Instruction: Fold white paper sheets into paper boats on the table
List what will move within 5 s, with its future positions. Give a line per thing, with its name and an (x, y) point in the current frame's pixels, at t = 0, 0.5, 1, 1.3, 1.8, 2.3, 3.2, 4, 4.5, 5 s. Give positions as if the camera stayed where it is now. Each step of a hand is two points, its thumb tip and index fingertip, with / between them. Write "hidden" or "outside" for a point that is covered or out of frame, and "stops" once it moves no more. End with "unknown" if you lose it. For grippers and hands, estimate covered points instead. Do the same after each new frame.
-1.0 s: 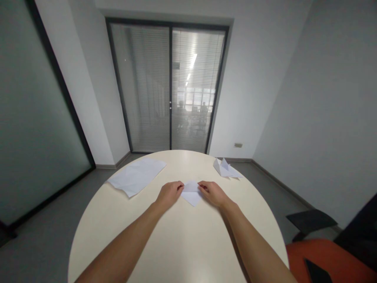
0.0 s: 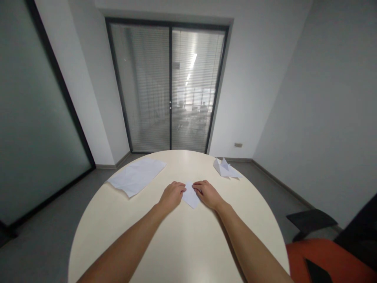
folded white paper boat: (191, 195) (189, 197) (189, 198) (191, 192) (192, 197) (193, 197) (191, 183) (190, 188) (191, 196) (191, 196)
left hand: (182, 191)/(187, 191) (182, 195)/(188, 194) (183, 192)/(187, 190) (182, 191)/(184, 192) (185, 194)/(184, 193) (184, 192)/(185, 188) (182, 182)/(181, 177) (181, 194)/(189, 193) (183, 198)/(190, 196) (183, 199)/(190, 196)
right hand: (196, 189)/(191, 188) (188, 195)/(188, 185) (191, 194)/(190, 184) (201, 188)/(199, 186) (200, 187)/(200, 188) (196, 183)/(195, 180) (195, 188)/(195, 178) (202, 194)/(193, 191) (194, 194)/(187, 188) (197, 194)/(190, 185)

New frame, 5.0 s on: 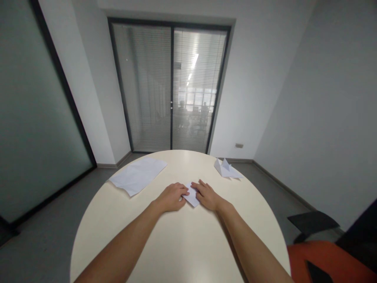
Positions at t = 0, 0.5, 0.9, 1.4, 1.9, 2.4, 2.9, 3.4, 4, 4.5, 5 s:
folded white paper boat: (191, 196) (192, 194) (192, 190) (191, 188) (191, 187) (191, 187) (189, 188) (187, 189) (188, 189) (190, 189) (191, 189)
left hand: (183, 199)/(191, 196) (183, 199)/(189, 196) (184, 195)/(189, 194) (182, 188)/(184, 188) (180, 188)/(185, 182) (181, 190)/(187, 189) (182, 190)/(188, 191) (184, 191)/(186, 191) (185, 191)/(186, 191) (186, 194)/(191, 192) (187, 195)/(191, 192)
right hand: (197, 194)/(191, 185) (199, 192)/(194, 190) (202, 192)/(196, 192) (204, 193)/(200, 193) (202, 189)/(200, 190) (202, 190)/(196, 186) (197, 192)/(190, 184) (189, 195)/(186, 185) (192, 194)/(186, 186) (195, 194)/(190, 191) (200, 195)/(196, 195)

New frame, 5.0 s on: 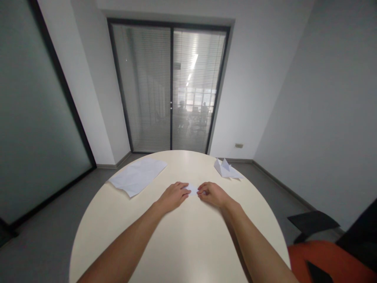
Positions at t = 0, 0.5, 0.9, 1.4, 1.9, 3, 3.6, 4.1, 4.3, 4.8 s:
left hand: (188, 195)/(192, 193) (187, 195)/(191, 193) (186, 194)/(190, 191) (185, 187)/(187, 187) (185, 187)/(186, 181) (188, 193)/(188, 195) (188, 197)/(189, 193) stops
right hand: (201, 196)/(197, 195) (202, 193)/(199, 193) (202, 191)/(199, 191) (200, 184)/(199, 182) (198, 181)/(195, 179) (193, 194)/(188, 185) (192, 198)/(188, 186) (194, 198)/(189, 193) (195, 197)/(191, 195) (195, 198)/(191, 191)

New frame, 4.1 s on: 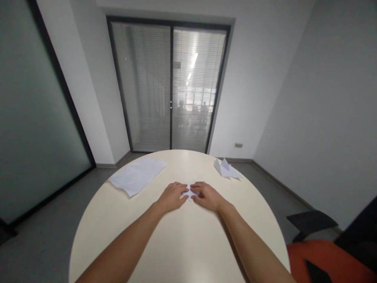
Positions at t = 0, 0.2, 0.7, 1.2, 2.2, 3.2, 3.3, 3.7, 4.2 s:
folded white paper boat: (190, 193) (189, 192) (190, 191) (190, 185) (190, 185) (190, 177) (190, 176) (191, 180) (192, 188)
left hand: (187, 196)/(190, 191) (186, 195)/(188, 191) (186, 195)/(188, 190) (185, 190)/(189, 178) (187, 186)/(191, 185) (177, 176)/(178, 175) (176, 175)/(176, 175) (175, 175)/(174, 177) (181, 188)/(188, 180)
right hand: (193, 197)/(188, 193) (194, 197)/(190, 195) (194, 198)/(191, 191) (194, 192)/(192, 175) (194, 187)/(190, 186) (205, 176)/(205, 176) (206, 176)/(206, 175) (207, 176)/(208, 175) (205, 185)/(204, 183)

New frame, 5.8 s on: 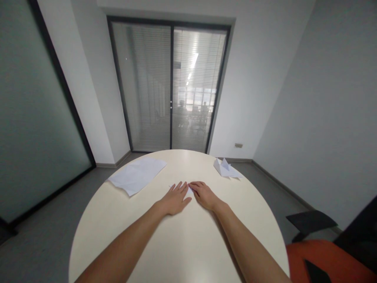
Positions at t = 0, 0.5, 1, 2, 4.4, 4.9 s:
folded white paper boat: (190, 191) (190, 189) (190, 189) (190, 186) (210, 163) (212, 165)
left hand: (191, 198)/(190, 187) (189, 195)/(189, 187) (184, 192)/(186, 184) (179, 186)/(182, 177) (176, 185)/(177, 175) (167, 181)/(159, 174)
right hand: (194, 191)/(187, 186) (195, 191)/(191, 185) (196, 193)/(194, 186) (203, 188)/(200, 187) (215, 167)/(220, 167) (207, 174)/(213, 172)

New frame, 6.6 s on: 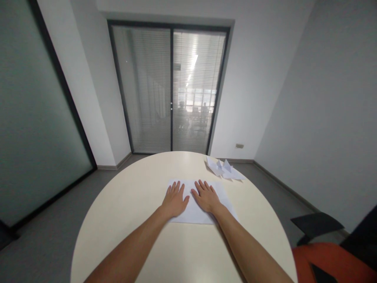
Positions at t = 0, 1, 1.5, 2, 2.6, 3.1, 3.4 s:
right hand: (193, 190)/(196, 182) (191, 193)/(194, 183) (194, 196)/(194, 184) (191, 193)/(191, 184) (187, 191)/(187, 182) (194, 190)/(200, 181) (196, 190)/(201, 181)

